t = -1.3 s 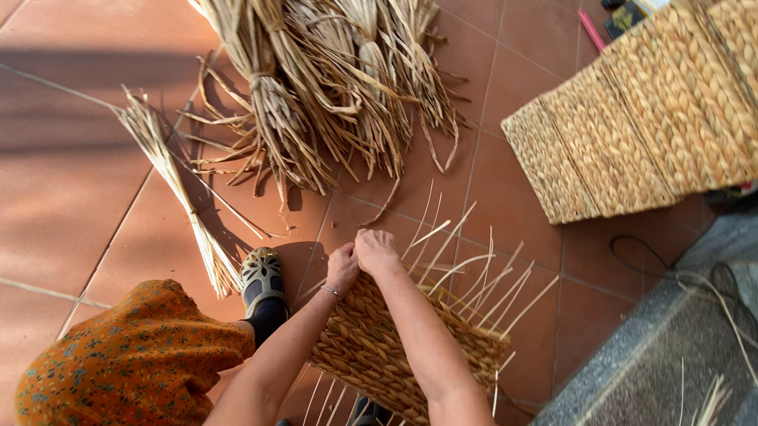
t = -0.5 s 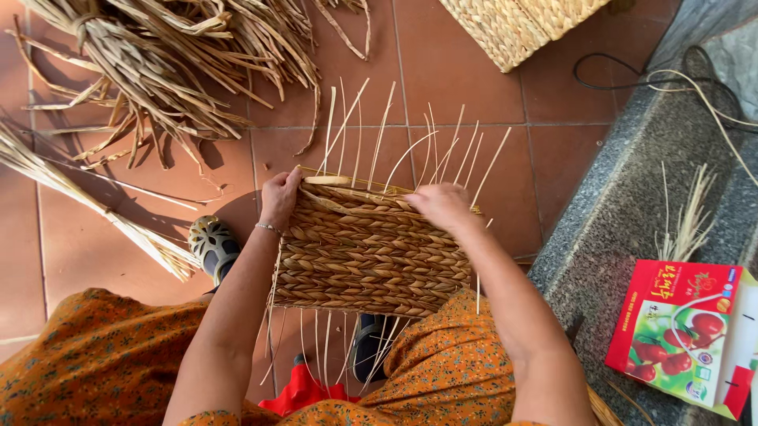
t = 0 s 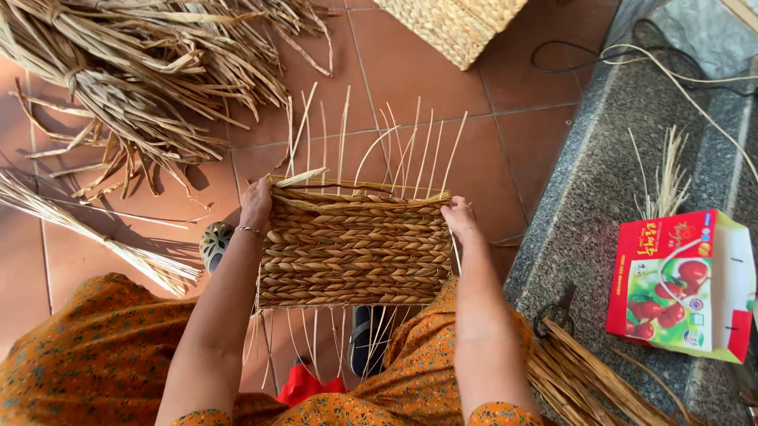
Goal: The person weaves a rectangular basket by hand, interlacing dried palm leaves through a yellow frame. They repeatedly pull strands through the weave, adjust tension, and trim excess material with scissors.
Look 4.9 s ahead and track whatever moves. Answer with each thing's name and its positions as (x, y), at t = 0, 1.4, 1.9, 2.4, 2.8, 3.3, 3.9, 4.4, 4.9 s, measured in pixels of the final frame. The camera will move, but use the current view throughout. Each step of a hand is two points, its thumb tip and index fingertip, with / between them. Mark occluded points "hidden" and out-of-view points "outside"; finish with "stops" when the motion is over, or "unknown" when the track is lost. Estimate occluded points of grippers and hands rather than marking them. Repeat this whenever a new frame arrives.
partly woven basket with yellow frame: (355, 248) (367, 227) (372, 253) (395, 253) (397, 257) (399, 261) (393, 258) (392, 262) (398, 265)
left hand: (283, 176)/(276, 173) (245, 162)/(258, 164) (270, 179)/(281, 186) (331, 168)/(334, 180) (340, 175)/(344, 188) (341, 188)/(332, 185) (340, 182)/(346, 177) (349, 190)/(350, 182) (322, 209)/(326, 200)
right hand: (438, 204)/(451, 192) (487, 220)/(508, 196) (479, 247)/(499, 230) (440, 251)/(443, 251) (363, 224)/(371, 227) (412, 215)/(418, 213) (425, 199)/(439, 194) (447, 200)/(455, 200) (356, 194)/(375, 193)

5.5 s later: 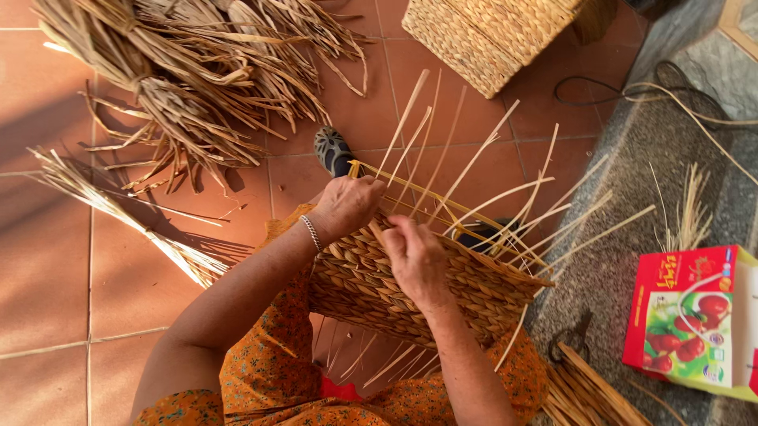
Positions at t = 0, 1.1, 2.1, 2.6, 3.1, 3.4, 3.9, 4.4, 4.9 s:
partly woven basket with yellow frame: (420, 272) (422, 273) (358, 253) (366, 250) (425, 275) stops
long dried leaf strand: hidden hidden hidden outside (626, 328) (587, 364) (449, 288) (460, 265) (457, 290)
left hand: (373, 198)/(376, 189) (357, 220)/(364, 211) (284, 168)/(285, 167) (290, 173)/(291, 168) (333, 200)/(334, 177) (402, 293)/(415, 273) (420, 277)/(424, 251) (368, 211)/(369, 202) (358, 235)/(360, 229)
right hand: (388, 229)/(393, 221) (382, 208)/(400, 210) (526, 383)/(527, 389) (523, 369)/(523, 366) (633, 339)/(644, 337) (603, 379)/(618, 381) (453, 292)/(457, 277) (401, 222)/(412, 224) (374, 214)/(394, 222)

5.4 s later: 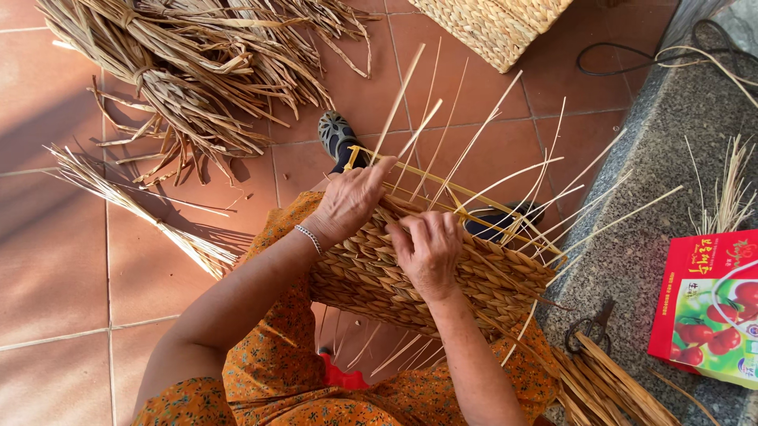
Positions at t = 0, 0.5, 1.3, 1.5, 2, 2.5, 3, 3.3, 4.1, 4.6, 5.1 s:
partly woven basket with yellow frame: (424, 263) (425, 264) (424, 260) (423, 262) (425, 261) (425, 261) (423, 262) (426, 260) (422, 259) (397, 257) (382, 246)
long dried leaf strand: (468, 270) (505, 256) (504, 256) (503, 257) (506, 256) (506, 255) (472, 245) (474, 241) (482, 254) (451, 255) (401, 235)
left hand: (377, 186)/(385, 164) (382, 200)/(398, 190) (378, 211)/(380, 202) (379, 204)/(378, 195) (393, 203)/(402, 188) (390, 214)/(412, 198) (411, 224)/(408, 206) (400, 216)/(398, 203) (400, 201)/(405, 190) (366, 185)/(362, 183) (335, 181)/(330, 178)
right hand: (390, 224)/(408, 218) (435, 219)/(444, 212) (406, 209)/(429, 214) (410, 212)/(425, 213) (400, 245)/(426, 233) (431, 226)/(438, 219) (441, 227)/(442, 229) (428, 221)/(436, 211) (418, 220)/(426, 218) (549, 307)/(553, 315) (573, 328)/(575, 328)

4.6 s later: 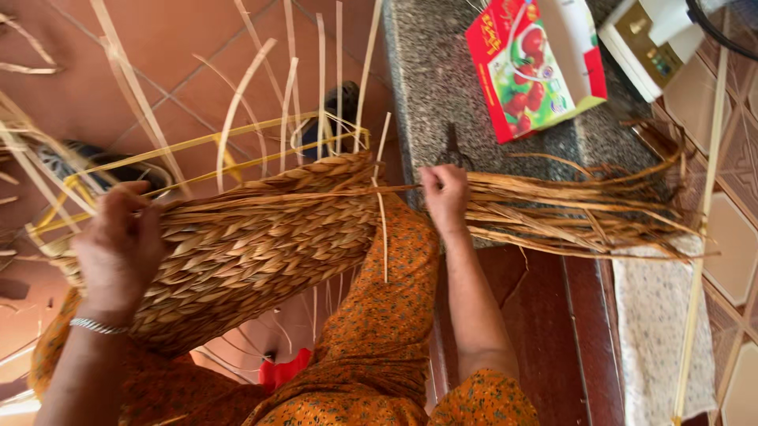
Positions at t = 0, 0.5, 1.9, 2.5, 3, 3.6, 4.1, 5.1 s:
long dried leaf strand: (302, 196) (253, 210) hidden hidden hidden hidden hidden hidden
wide dried leaf strand: hidden (544, 186) (291, 225) (274, 219) (331, 201) (390, 192) (413, 217) (364, 205)
left hand: (154, 202)/(144, 204) (126, 219)/(117, 220) (233, 234)/(238, 231) (155, 245)/(106, 238) (297, 250)/(298, 252) (390, 202)/(390, 223) (404, 236)/(402, 258) (279, 248)/(280, 246)
right hand: (419, 169)/(427, 172) (453, 166)/(455, 165) (298, 227)/(295, 222) (291, 221)/(289, 211) (351, 211)/(339, 209) (403, 173)/(387, 175) (447, 151)/(442, 150) (465, 152)/(457, 156)

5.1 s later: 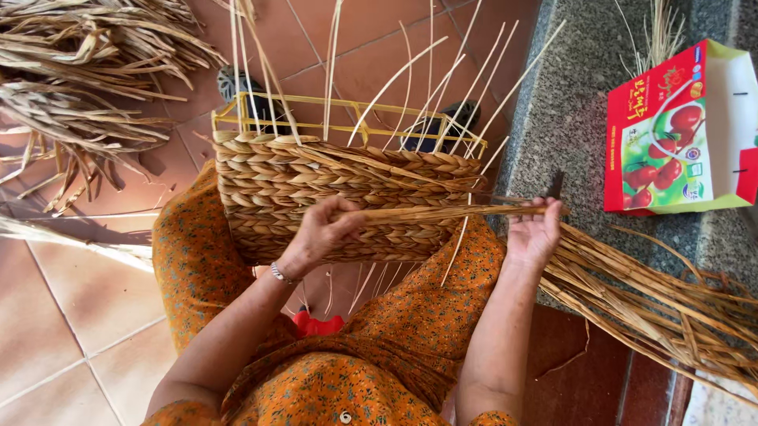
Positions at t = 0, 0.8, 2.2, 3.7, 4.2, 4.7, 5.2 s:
black metal scissors: (552, 193) (552, 193) (418, 191) (375, 209) stops
wide dried leaf strand: (444, 213) (394, 211) (375, 158) (337, 158) stops
left hand: (357, 219)/(357, 217) (328, 194)/(336, 192) (350, 160)/(355, 149) (333, 167)/(342, 168) (336, 170)/(343, 169) (332, 168)/(340, 165) (335, 169)/(345, 171)
right hand: (562, 204)/(552, 205) (556, 210)/(563, 206) (407, 220)/(422, 157) (359, 219)/(373, 164) (360, 221)/(376, 166) (360, 221)/(376, 175) (358, 219)/(373, 173)

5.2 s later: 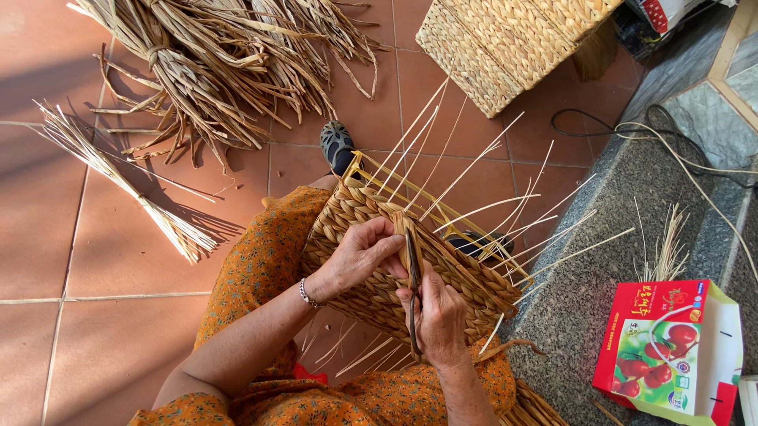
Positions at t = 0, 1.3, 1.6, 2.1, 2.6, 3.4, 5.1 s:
black metal scissors: (415, 288) (440, 303) (501, 306) (522, 325) (584, 372) (557, 321) hidden
wide dried leaf strand: (406, 233) (401, 306) (434, 265) (335, 201) (315, 228) (403, 274) hidden
left hand: (397, 238)/(401, 243) (397, 254)/(400, 264) (373, 220)/(381, 223) (225, 154)/(232, 159) (98, 105)/(105, 102) (337, 269)/(367, 217) (97, 133)/(94, 125)
right hand: (397, 288)/(422, 255) (442, 301)/(439, 274) (500, 307)/(510, 275) (524, 315)/(526, 298) (598, 352)/(582, 355) (599, 343)/(546, 272) (554, 362)/(593, 363)

